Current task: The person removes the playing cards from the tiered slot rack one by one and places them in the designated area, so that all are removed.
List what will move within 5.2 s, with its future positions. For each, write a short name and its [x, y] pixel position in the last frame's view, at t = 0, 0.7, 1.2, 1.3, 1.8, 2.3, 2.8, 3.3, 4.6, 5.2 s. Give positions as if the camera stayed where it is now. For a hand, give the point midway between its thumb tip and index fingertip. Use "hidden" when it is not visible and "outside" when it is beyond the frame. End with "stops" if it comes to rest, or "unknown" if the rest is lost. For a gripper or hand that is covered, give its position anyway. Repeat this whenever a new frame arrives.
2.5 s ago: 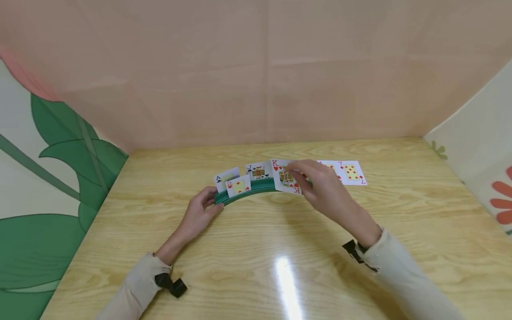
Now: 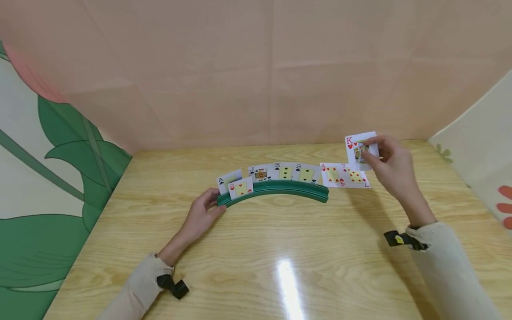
king of hearts playing card: [362, 152] [361, 159] [364, 166] [366, 166] [368, 171] [371, 174] [373, 176] stops
right hand: [373, 149] [372, 155] [376, 164] [377, 164] [379, 168] [382, 172] stops

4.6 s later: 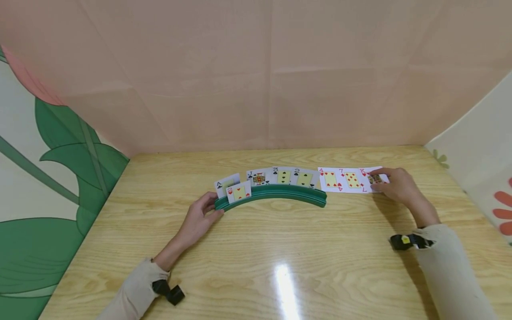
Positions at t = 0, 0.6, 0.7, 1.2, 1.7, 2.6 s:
right hand: [382, 179] [382, 179] [382, 179] [382, 173] [378, 163] [343, 167]

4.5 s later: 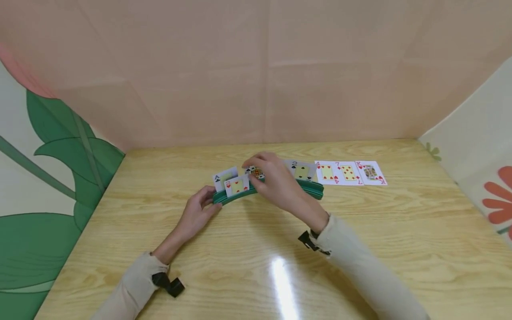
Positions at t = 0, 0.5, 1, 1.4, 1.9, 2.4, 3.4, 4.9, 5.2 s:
two of hearts playing card: [237, 186] [237, 187] [238, 189] [237, 190] [238, 191] [238, 191] [242, 186] [263, 170] [276, 170]
right hand: [255, 174] [250, 182] [250, 187] [251, 189] [252, 190] [254, 191] [256, 184] [278, 167] [291, 166]

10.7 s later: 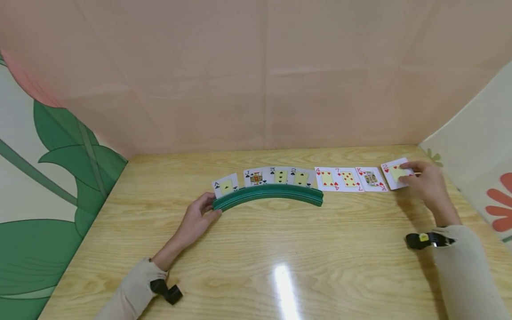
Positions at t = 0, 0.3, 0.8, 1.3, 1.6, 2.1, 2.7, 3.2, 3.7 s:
right hand: [411, 172] [408, 177] [404, 178] [403, 178] [403, 178] [403, 178] [398, 171] [389, 162] [370, 162]

